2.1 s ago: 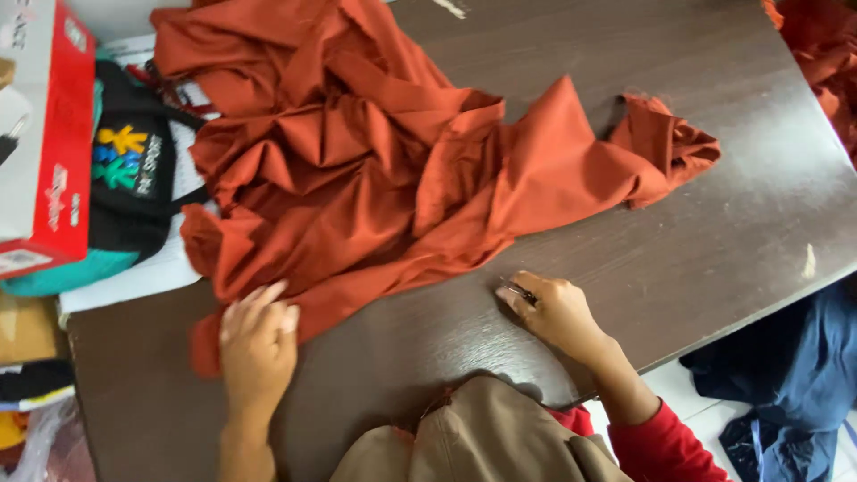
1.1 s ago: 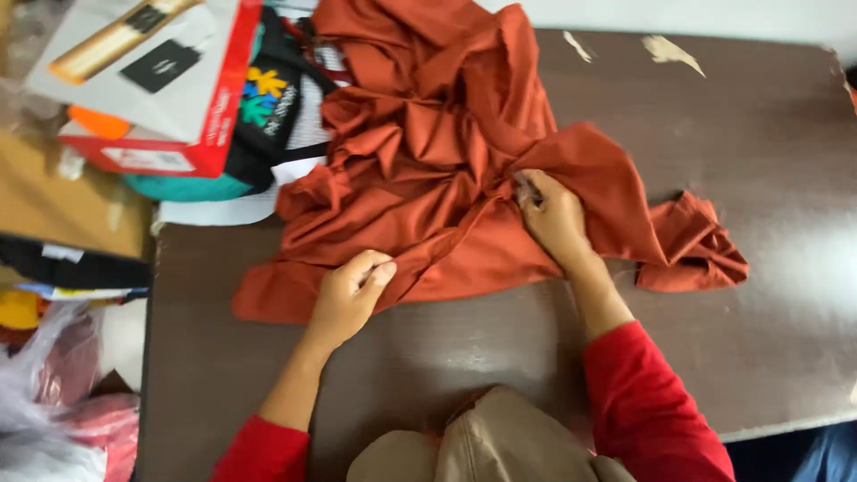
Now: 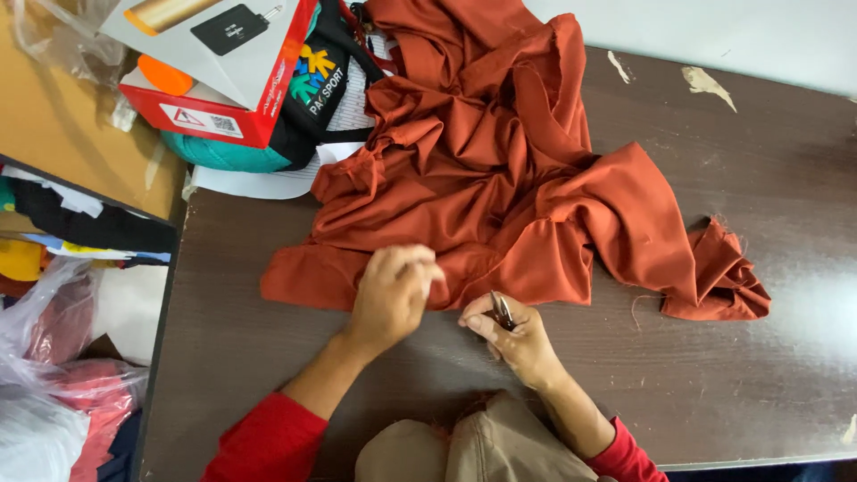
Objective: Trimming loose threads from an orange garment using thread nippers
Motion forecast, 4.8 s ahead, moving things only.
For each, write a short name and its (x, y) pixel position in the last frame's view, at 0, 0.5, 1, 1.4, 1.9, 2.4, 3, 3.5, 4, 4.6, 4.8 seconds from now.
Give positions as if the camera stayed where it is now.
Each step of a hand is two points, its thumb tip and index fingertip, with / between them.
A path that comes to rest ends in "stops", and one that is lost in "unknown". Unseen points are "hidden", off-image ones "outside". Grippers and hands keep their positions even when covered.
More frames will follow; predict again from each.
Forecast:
orange shirt: (489, 174) (491, 177) (492, 176) (494, 177) (492, 179) (490, 180) (486, 183) (489, 161) (486, 157) stops
thread nippers: (502, 312) (503, 321) (498, 329) (482, 325) (475, 327) (473, 327) (467, 334) (552, 203) (531, 191) (532, 194) (523, 205)
left hand: (431, 276)/(432, 280) (449, 309)/(446, 290) (458, 316)/(451, 312) (446, 297)/(449, 291) (438, 298)/(445, 302) (441, 300)/(446, 302) (438, 301)/(445, 305) (485, 211)/(486, 206) (480, 219)/(484, 210) (489, 199)/(497, 190) (492, 204)/(498, 200)
right hand: (465, 319)/(465, 317) (463, 327)/(462, 327) (463, 334)/(462, 330) (463, 331)/(473, 313) (457, 333)/(463, 313) (458, 332)/(466, 318) (453, 340)/(461, 336) (523, 206)/(510, 209) (506, 193)/(497, 199) (538, 199)/(508, 195) (526, 210)/(503, 210)

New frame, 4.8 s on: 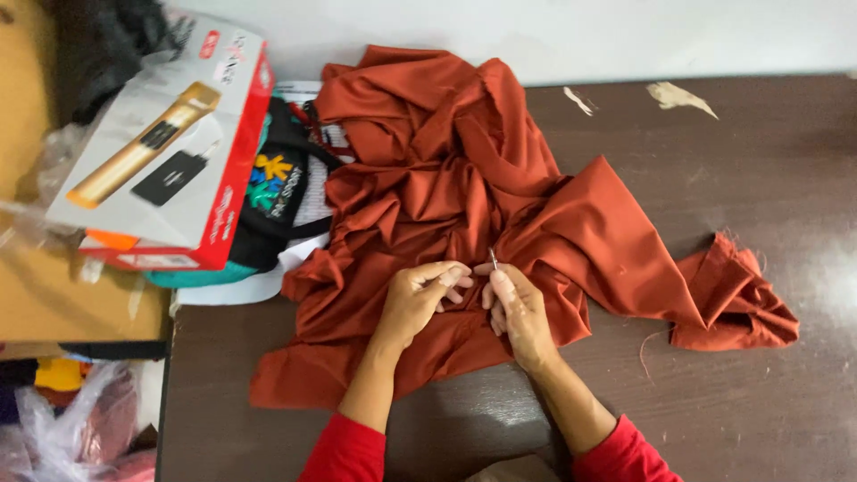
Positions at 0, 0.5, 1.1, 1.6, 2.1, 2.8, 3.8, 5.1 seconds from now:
orange shirt: (449, 221) (457, 220) (460, 222) (459, 225) (456, 221) (466, 235) (526, 124) (483, 142)
thread nippers: (494, 265) (496, 286) (498, 290) (497, 282) (528, 277) (789, 451) outside (678, 381)
left hand: (459, 272)/(467, 265) (449, 259)/(459, 255) (442, 255)/(455, 263) (455, 264)/(466, 272) (477, 273)/(463, 255) (507, 321)/(494, 274) (404, 37)/outside (565, 183)/(560, 201)
right hand: (496, 271)/(477, 272) (484, 293)/(491, 259) (489, 293)/(494, 265) (495, 288)/(494, 265) (521, 289)/(530, 273) (787, 469)/(807, 441) outside (669, 382)/(664, 363)

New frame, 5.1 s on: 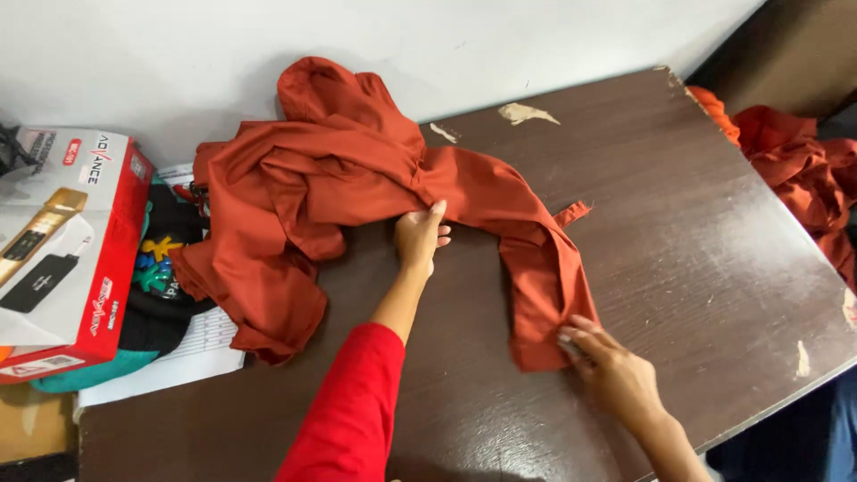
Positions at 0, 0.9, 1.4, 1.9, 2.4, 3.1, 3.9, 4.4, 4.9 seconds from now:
thread nippers: (573, 348) (412, 275) (412, 278) (410, 278) (412, 275) (457, 285) (466, 267) (477, 255) (430, 292)
left hand: (441, 200)/(444, 217) (374, 261)/(385, 261) (376, 254)/(383, 259) (375, 253)/(382, 258) (380, 258)/(385, 262) (412, 342)/(410, 372) (409, 272)/(413, 269) (412, 266)/(419, 271) (398, 265)/(404, 270)
right hand: (566, 351)/(560, 336) (417, 262)/(388, 278) (415, 264)/(395, 281) (410, 265)/(393, 281) (411, 260)/(397, 275) (467, 278)/(438, 301) (439, 261)/(443, 254) (478, 239)/(456, 245) (423, 279)/(413, 295)

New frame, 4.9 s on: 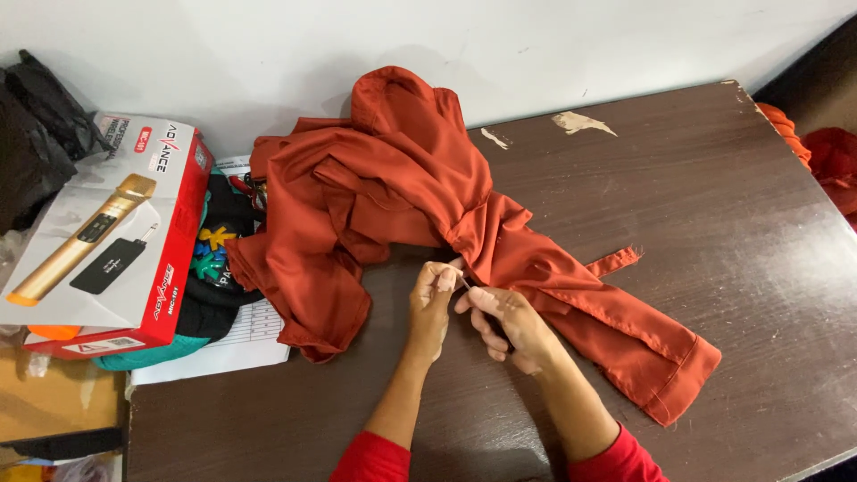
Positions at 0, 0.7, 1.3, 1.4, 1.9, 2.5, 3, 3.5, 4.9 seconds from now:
thread nippers: (479, 303) (483, 305) (484, 288) (505, 284) (470, 307) (539, 280) (490, 279) (480, 274) (483, 285)
left hand: (446, 272)/(450, 277) (451, 272)/(459, 278) (446, 273)/(455, 309) (439, 274)/(456, 292) (454, 266)/(445, 250) (452, 269)/(452, 255) (453, 269)/(452, 259) (466, 273)/(466, 265) (464, 272)/(465, 264)
right hand: (473, 290)/(461, 305) (473, 280)/(465, 297) (476, 282)/(471, 296) (470, 282)/(488, 267) (464, 318)/(460, 311) (529, 291)/(528, 274) (478, 279)/(476, 268) (473, 279)/(477, 267) (470, 287)/(478, 279)

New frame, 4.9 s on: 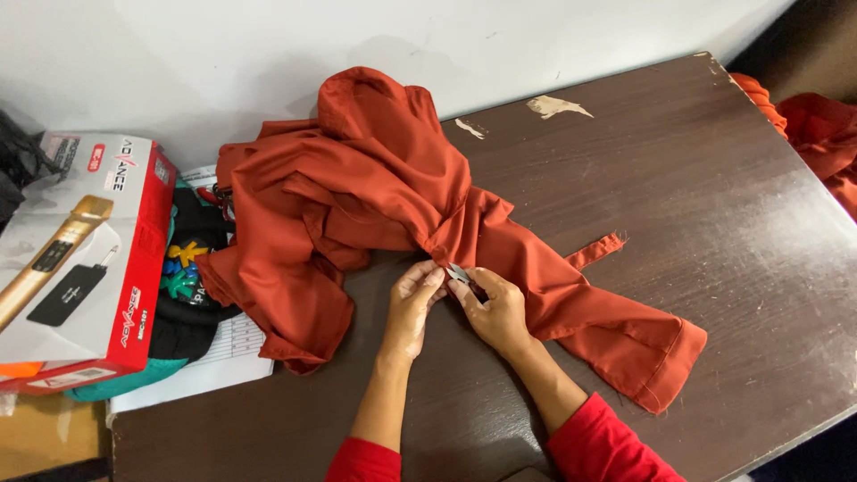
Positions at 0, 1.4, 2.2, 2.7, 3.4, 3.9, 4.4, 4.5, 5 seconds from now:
orange shirt: (382, 198) (382, 199) (378, 159) (365, 210) (370, 207) (360, 202) (353, 201) stops
thread nippers: (466, 281) (527, 288) (623, 344) (561, 310) (498, 268) (465, 265) (500, 282) (483, 312) (502, 344)
left hand: (444, 270)/(446, 262) (441, 273)/(443, 266) (289, 146)/(286, 125) (426, 308)/(395, 273) (456, 411)/(458, 391) (425, 293)/(409, 288) (414, 292)/(409, 286) (424, 300)/(421, 289) (430, 297)/(420, 278)
right hand: (453, 284)/(461, 276) (505, 277)/(508, 265) (591, 354)/(604, 323) (543, 313)/(545, 309) (478, 267)/(473, 270) (450, 268)/(445, 263) (480, 275)/(472, 277) (453, 313)/(463, 293) (468, 358)/(473, 366)

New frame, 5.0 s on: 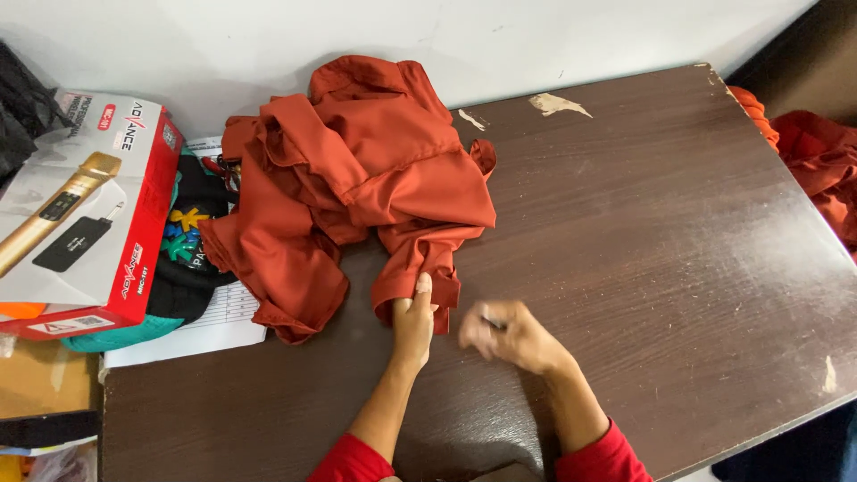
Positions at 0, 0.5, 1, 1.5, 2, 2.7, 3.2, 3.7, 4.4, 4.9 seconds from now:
thread nippers: (493, 323) (472, 297) (467, 353) (476, 299) (473, 295) (485, 286) (474, 293) (482, 283) (501, 291) (497, 290)
left hand: (426, 277)/(417, 260) (456, 294)/(442, 268) (425, 276)/(424, 273) (442, 280)/(437, 269) (448, 281)/(440, 270) (447, 284)/(440, 273) (433, 280)/(425, 269) (437, 274)/(426, 267) (445, 291)/(435, 281) (449, 294)/(444, 284)
right hand: (460, 334)/(464, 342) (462, 296)/(467, 288) (464, 367)/(443, 348) (468, 308)/(475, 295) (462, 303)/(469, 298) (466, 283)/(481, 281) (456, 286)/(455, 289) (468, 271)/(458, 280) (468, 279)/(472, 268) (483, 280)/(481, 284)

